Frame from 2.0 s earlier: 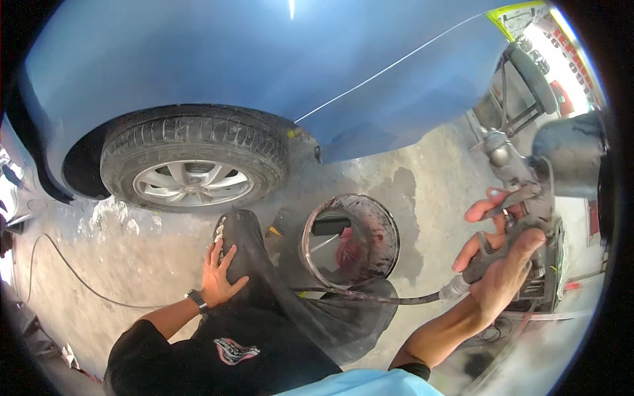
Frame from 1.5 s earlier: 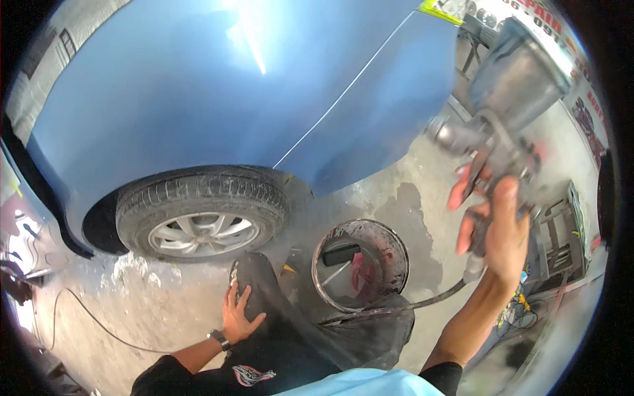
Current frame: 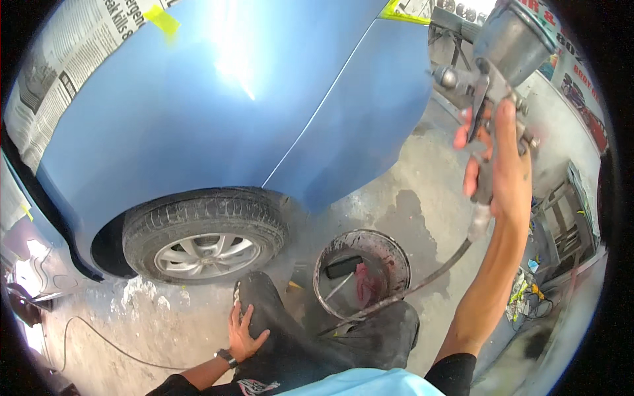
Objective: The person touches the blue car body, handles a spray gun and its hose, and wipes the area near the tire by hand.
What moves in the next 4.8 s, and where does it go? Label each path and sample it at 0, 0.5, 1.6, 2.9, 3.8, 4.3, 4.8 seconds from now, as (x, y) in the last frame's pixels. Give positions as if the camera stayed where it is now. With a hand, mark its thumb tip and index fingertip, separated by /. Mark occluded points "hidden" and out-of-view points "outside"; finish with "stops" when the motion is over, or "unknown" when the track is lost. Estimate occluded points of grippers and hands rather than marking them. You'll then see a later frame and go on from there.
metal spray gun with paint cup and air hose: (493, 89) (479, 126) (376, 214) (304, 248) (276, 270) (272, 270) (345, 247)
left hand: (266, 334)/(250, 308) (267, 333)/(251, 307) (268, 333)/(252, 306) (273, 328)/(260, 301) (207, 225)/(193, 202) (206, 226)/(196, 206) (201, 224)/(192, 206)
right hand: (503, 98)/(468, 115) (493, 141)/(451, 149) (376, 251)/(372, 230) (280, 289)/(303, 266) (241, 297)/(276, 276) (240, 293)/(277, 277) (303, 290)/(347, 257)

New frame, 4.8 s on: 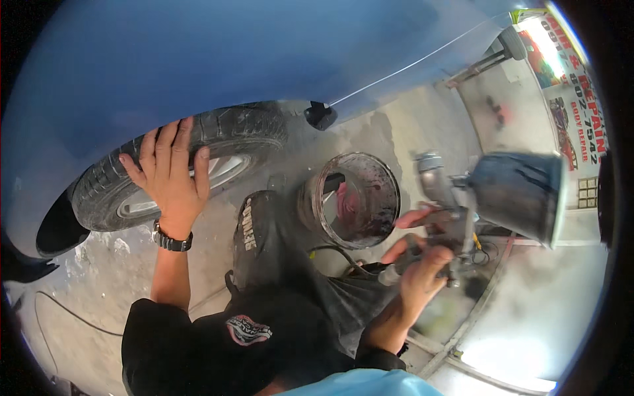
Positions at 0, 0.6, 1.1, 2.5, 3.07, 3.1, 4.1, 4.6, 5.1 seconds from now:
metal spray gun with paint cup and air hose: (456, 208) (526, 134) (523, 140) (482, 155) (524, 126) (529, 125) (544, 121) (542, 113) (546, 112)
left hand: (202, 146)/(186, 120) (163, 114)/(149, 110) (154, 113)/(139, 111) (148, 113)/(128, 114) (161, 113)/(141, 112) (161, 115)/(141, 114) (157, 116)/(137, 116) stops
right hand: (450, 256)/(423, 205) (538, 168)/(490, 133) (532, 165)/(497, 137) (491, 177)/(460, 163) (528, 148)/(499, 125) (532, 144)/(504, 124) (551, 139)/(520, 113) (549, 129)/(518, 107) (553, 127)/(521, 102)

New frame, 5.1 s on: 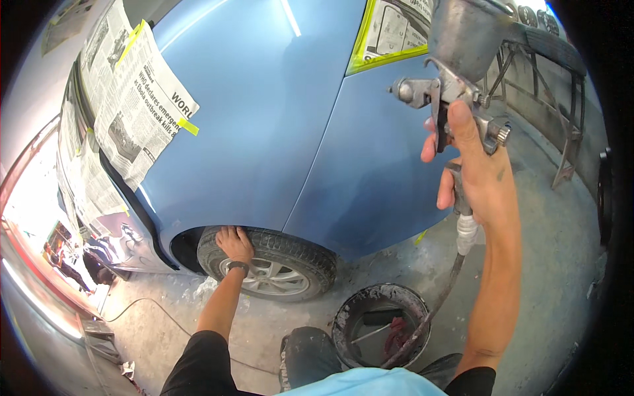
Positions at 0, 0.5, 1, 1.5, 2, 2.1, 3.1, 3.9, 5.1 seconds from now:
metal spray gun with paint cup and air hose: (456, 87) (461, 78) (446, 98) (427, 124) (392, 186) (397, 171) (417, 163) (384, 208) (441, 133)
left hand: (239, 229)/(234, 227) (239, 229)/(234, 225) (239, 229)/(234, 226) (239, 229)/(234, 224) (241, 227)/(236, 224) (241, 228)/(236, 226) (240, 232)/(236, 229) (318, 375)/(291, 351) (317, 374)/(290, 352)
right hand: (459, 90)/(432, 130) (463, 76)/(437, 115) (450, 97)/(429, 132) (432, 128)/(417, 156) (390, 199)/(391, 207) (394, 185)/(396, 191) (408, 176)/(400, 190) (381, 226)/(375, 232) (425, 153)/(416, 174)

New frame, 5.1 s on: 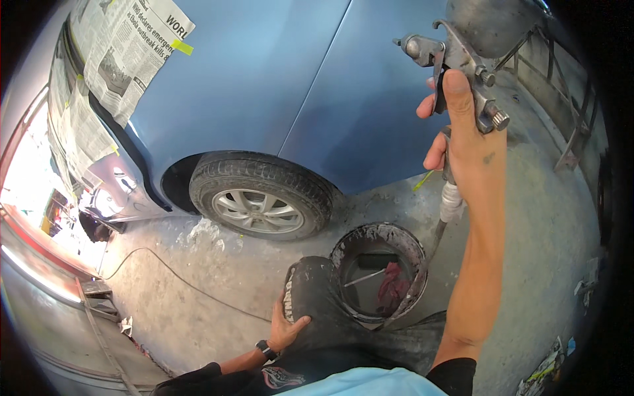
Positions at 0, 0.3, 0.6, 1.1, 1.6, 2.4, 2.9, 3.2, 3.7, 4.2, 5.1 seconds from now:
metal spray gun with paint cup and air hose: (461, 57) (439, 78) (454, 64) (419, 91) (371, 139) (375, 139) (344, 162) (403, 101) (453, 48) (465, 45) (328, 135)
right hand: (446, 69)/(429, 98) (437, 84)/(415, 110) (448, 70)/(426, 93) (404, 112)/(402, 127) (355, 164)/(370, 161) (352, 173)/(371, 162) (331, 183)/(354, 185) (393, 132)/(403, 135) (453, 65)/(436, 92) (457, 61)/(442, 81) (307, 152)/(312, 183)

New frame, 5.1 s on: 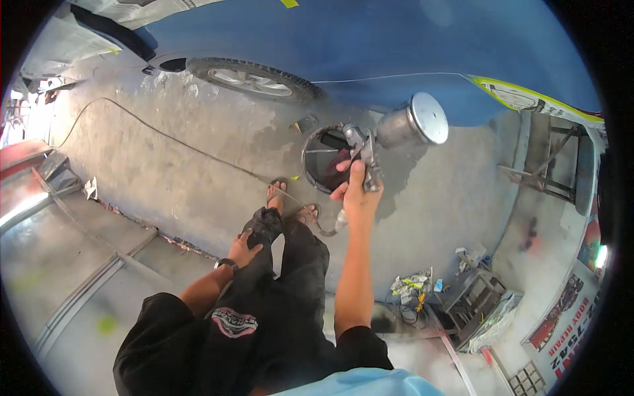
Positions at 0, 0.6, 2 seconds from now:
metal spray gun with paint cup and air hose: (371, 147) (379, 142) (435, 157)
left hand: (261, 248)/(249, 230) (229, 260)/(224, 254) (222, 269)/(221, 264)
right hand: (358, 160)/(349, 164) (357, 152)/(352, 157) (417, 176)/(411, 174)

